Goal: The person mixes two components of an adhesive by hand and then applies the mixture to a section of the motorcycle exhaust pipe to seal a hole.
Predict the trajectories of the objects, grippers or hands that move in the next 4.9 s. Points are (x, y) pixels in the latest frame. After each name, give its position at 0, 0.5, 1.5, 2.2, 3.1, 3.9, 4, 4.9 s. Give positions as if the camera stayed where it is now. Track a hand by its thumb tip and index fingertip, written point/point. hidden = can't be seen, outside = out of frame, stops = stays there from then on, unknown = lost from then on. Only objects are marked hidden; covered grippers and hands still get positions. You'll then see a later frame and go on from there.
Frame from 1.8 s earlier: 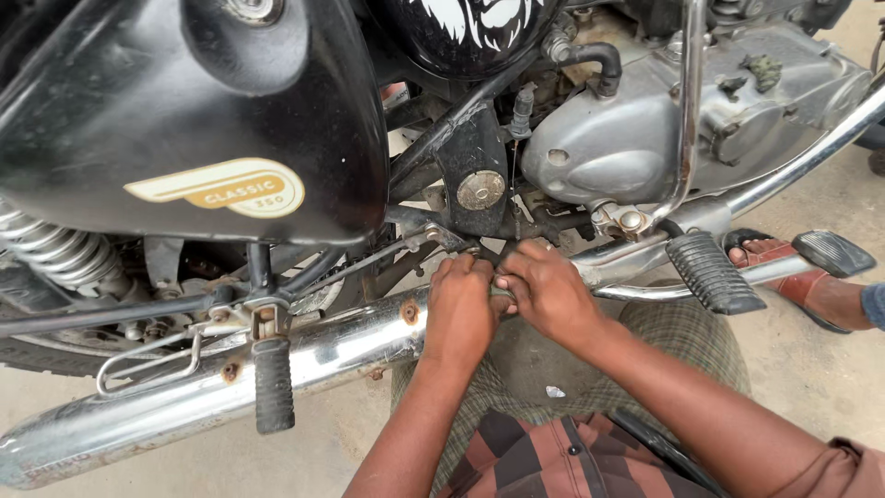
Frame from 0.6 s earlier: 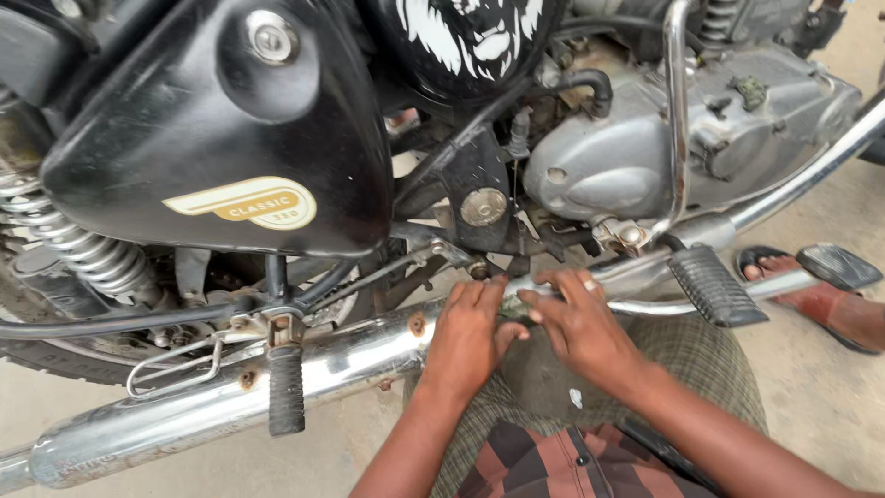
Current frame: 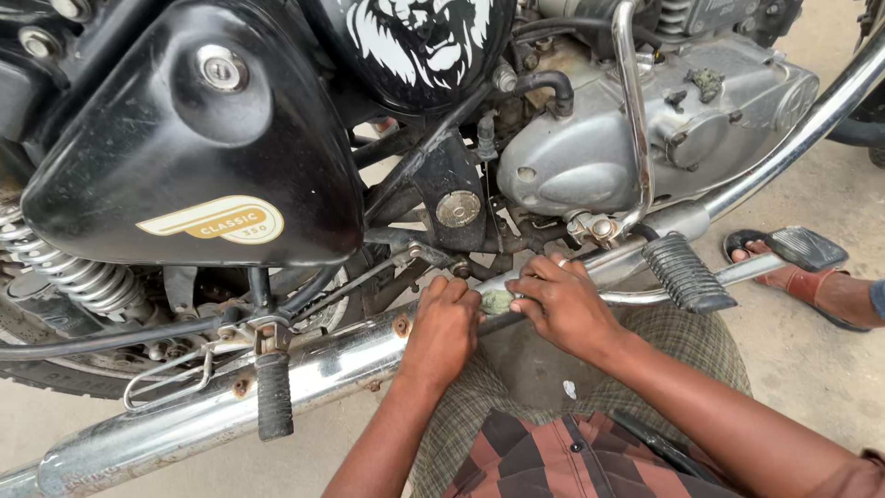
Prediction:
grey-green adhesive putty lump: (496, 300) (499, 294) (503, 289) (493, 299) (495, 294) (495, 294) (495, 295) (479, 296)
left hand: (481, 318)/(474, 302) (518, 310)/(491, 274) (489, 321)/(495, 288) (484, 313)/(481, 288) (493, 307)/(487, 302) (486, 304)/(479, 283) (488, 305)/(482, 287) (481, 321)/(468, 302)
right hand: (517, 307)/(513, 286) (520, 298)/(525, 281) (511, 307)/(508, 279) (529, 321)/(493, 300) (507, 300)/(514, 300) (517, 305)/(516, 284) (511, 301)/(512, 295) (485, 292)/(489, 287)

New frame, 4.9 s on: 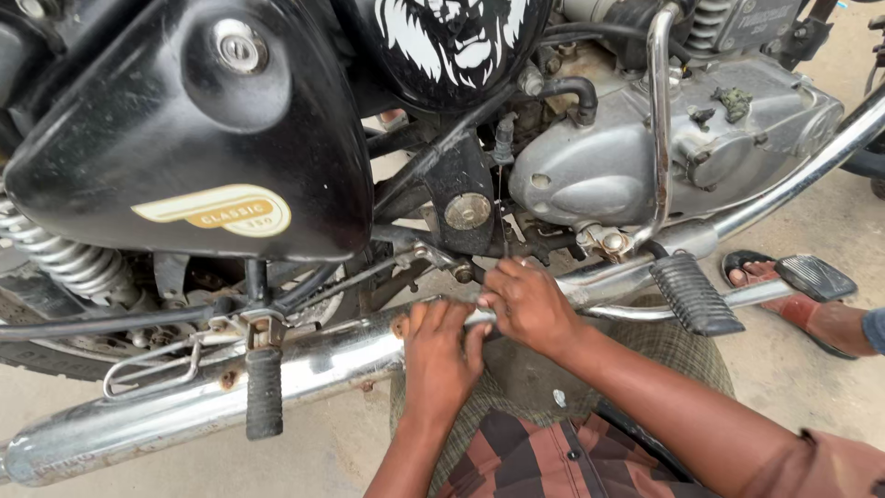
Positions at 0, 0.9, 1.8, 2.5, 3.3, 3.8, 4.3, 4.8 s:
grey-green adhesive putty lump: (483, 304) (487, 306) (504, 301) (497, 299) stops
left hand: (484, 330)/(472, 310) (483, 308)/(475, 300) (513, 359)/(500, 313) (494, 295)/(486, 292) (503, 347)/(501, 306) (468, 311)/(465, 292) (487, 323)/(482, 296) (480, 312)/(489, 298)
right hand: (489, 301)/(493, 296) (528, 339)/(501, 304) (504, 295)/(499, 281) (527, 349)/(511, 302) (528, 346)/(513, 307) (509, 331)/(493, 301) (519, 340)/(502, 303) (533, 338)/(502, 309)

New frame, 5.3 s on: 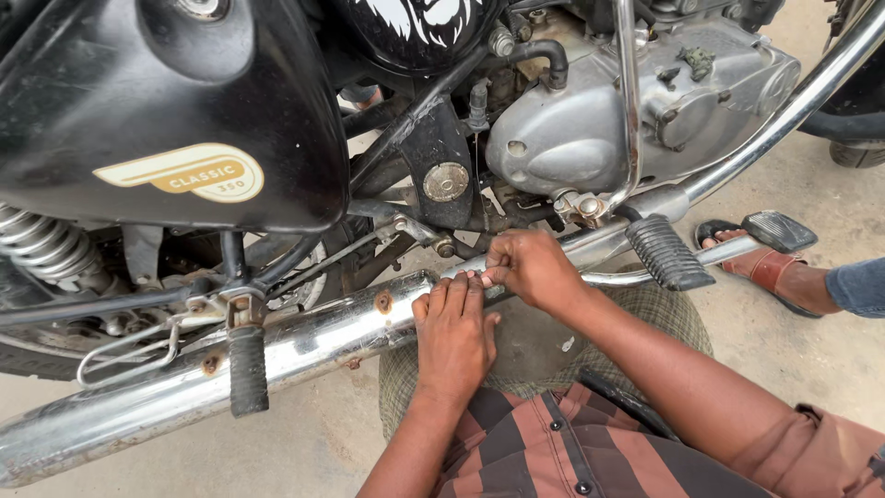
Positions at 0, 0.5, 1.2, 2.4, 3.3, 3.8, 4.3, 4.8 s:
left hand: (491, 313)/(473, 275) (476, 285)/(475, 281) (470, 311)/(462, 290) (471, 303)/(456, 277) (479, 275)/(471, 244) (464, 300)/(456, 273) (476, 283)/(477, 265) (474, 288)/(463, 272)
right hand: (483, 272)/(493, 261) (520, 289)/(524, 283) (497, 313)/(492, 290) (476, 280)/(493, 264) (487, 307)/(479, 252) (484, 276)/(483, 264) (519, 281)/(494, 260) (499, 303)/(486, 267)

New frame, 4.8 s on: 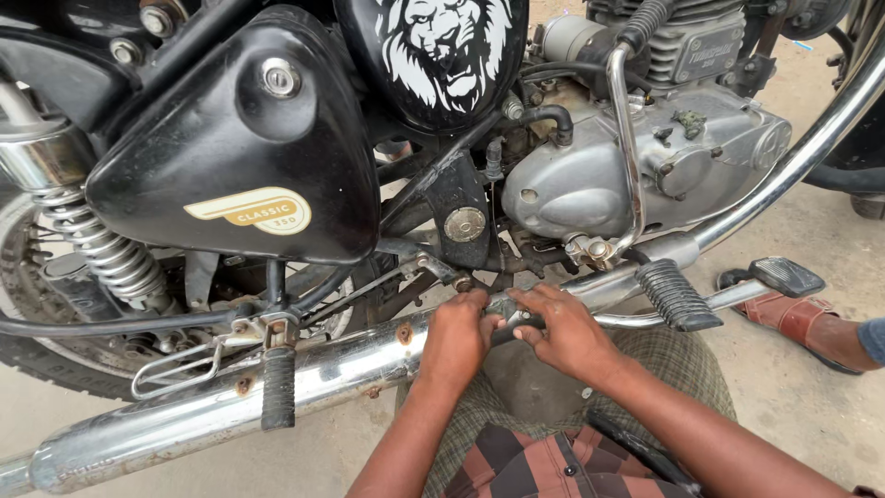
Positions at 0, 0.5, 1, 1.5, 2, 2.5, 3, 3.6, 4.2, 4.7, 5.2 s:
grey-green adhesive putty lump: (502, 307) (502, 304) (513, 311) (513, 294) (495, 313) (508, 303) (508, 300) (502, 305) (502, 301) (504, 295) (512, 316)
left hand: (492, 319)/(482, 304) (510, 321)/(490, 300) (514, 325)/(502, 300) (515, 293)/(496, 263) (486, 325)/(486, 301) (508, 315)/(493, 296) (502, 322)/(497, 292) (498, 311)/(487, 300) (498, 319)/(493, 301) (505, 303)/(495, 289) (499, 341)/(499, 308)
right hand: (516, 334)/(504, 299) (514, 319)/(510, 305) (522, 345)/(511, 297) (523, 319)/(522, 274) (509, 322)/(505, 300) (524, 300)/(517, 276) (520, 316)/(516, 293) (510, 317)/(516, 295) (516, 316)/(501, 288) (514, 309)/(507, 283) (528, 326)/(516, 300)

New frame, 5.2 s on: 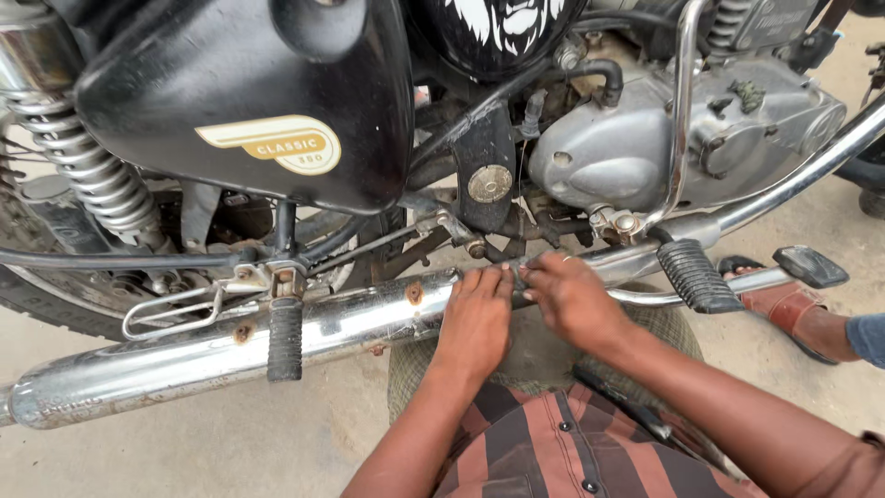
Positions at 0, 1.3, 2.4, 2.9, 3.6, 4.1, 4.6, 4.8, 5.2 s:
grey-green adhesive putty lump: (519, 284) (506, 270) (511, 279) (505, 273) (508, 267) (490, 271) (495, 266) (495, 260) (501, 263)
left hand: (503, 308)/(505, 274) (482, 275)/(479, 252) (503, 291)/(507, 277) (485, 287)/(473, 243) (490, 288)/(496, 275) (473, 291)/(479, 263) (477, 269)/(476, 257) (488, 270)/(480, 262) (496, 287)/(489, 266)
right hand: (534, 295)/(524, 267) (526, 293)/(520, 250) (525, 314)/(519, 266) (520, 316)/(506, 269) (521, 305)/(516, 268) (507, 294)/(499, 263) (516, 272)/(515, 255) (505, 267)/(508, 257) (513, 273)/(502, 250)

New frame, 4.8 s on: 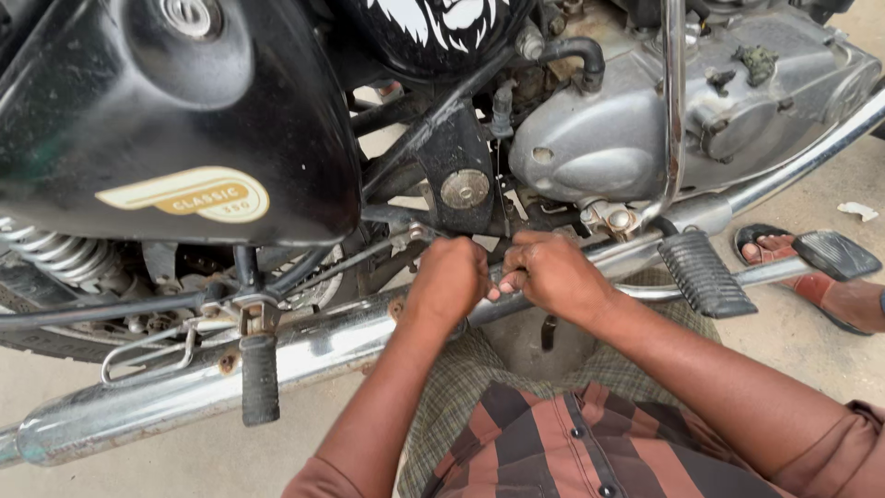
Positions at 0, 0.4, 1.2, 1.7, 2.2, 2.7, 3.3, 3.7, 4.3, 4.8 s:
grey-green adhesive putty lump: (495, 277) (501, 279) (495, 283) (495, 279) (486, 277) (503, 285) (511, 284) (512, 286) (506, 300) (509, 301)
left hand: (489, 287)/(480, 280) (497, 304)/(489, 283) (498, 330)/(491, 289) (468, 306)/(468, 279) (474, 297)/(475, 269) (499, 295)/(480, 283) (511, 303)/(501, 285) (491, 324)/(498, 275) (501, 294)/(492, 276) (490, 295)/(492, 279)
right hand: (505, 283)/(508, 273) (514, 289)/(500, 267) (528, 332)/(505, 288) (516, 330)/(488, 289) (519, 323)/(499, 273) (530, 326)/(514, 287) (532, 307)/(518, 274) (524, 300)/(519, 274) (532, 349)/(526, 303) (505, 325)/(510, 277)

